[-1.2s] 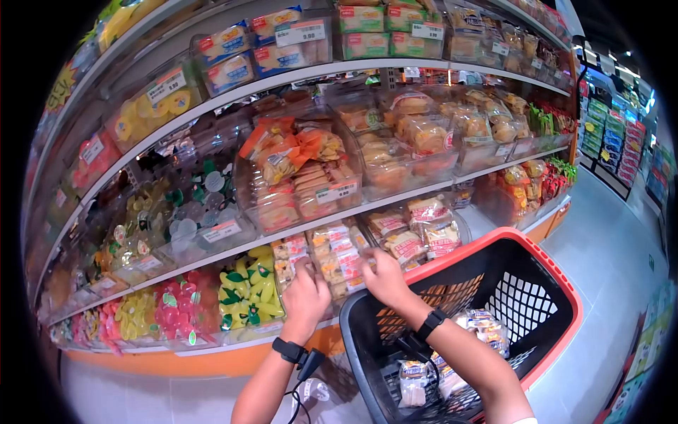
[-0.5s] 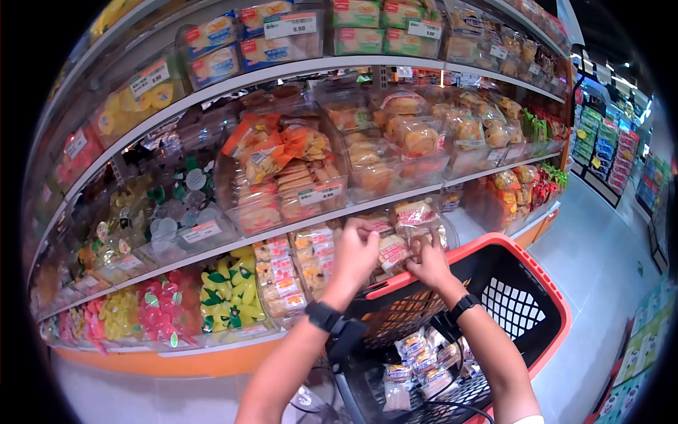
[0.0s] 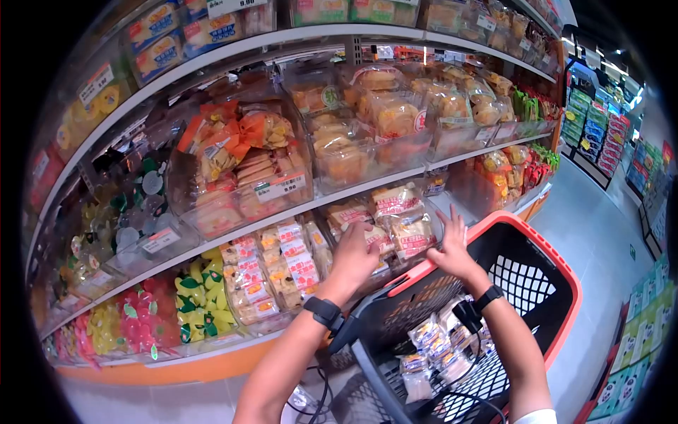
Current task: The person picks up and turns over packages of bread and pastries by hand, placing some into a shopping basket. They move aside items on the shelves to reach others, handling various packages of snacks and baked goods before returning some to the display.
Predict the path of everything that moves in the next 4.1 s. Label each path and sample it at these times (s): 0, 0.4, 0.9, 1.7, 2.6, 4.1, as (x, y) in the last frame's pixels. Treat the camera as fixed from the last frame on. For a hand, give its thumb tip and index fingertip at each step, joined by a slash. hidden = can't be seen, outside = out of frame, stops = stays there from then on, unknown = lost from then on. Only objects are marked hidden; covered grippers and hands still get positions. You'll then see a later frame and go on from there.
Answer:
black shopping basket with red rim: (466, 318) (492, 303) (513, 280) (505, 256) stops
clear toast bread package with red lettering: (376, 242) (376, 242) (376, 242) (369, 249) (367, 224) (379, 242)
left hand: (375, 244)/(368, 230) (375, 249)/(367, 230) (371, 245)/(365, 224) (361, 245)/(356, 230) (350, 221)/(345, 215) (350, 230)/(353, 223)
right hand: (430, 252)/(439, 212) (464, 228)/(473, 193) (484, 223)/(483, 206) (400, 250)/(385, 218) (395, 203)/(400, 193) (404, 214)/(402, 205)

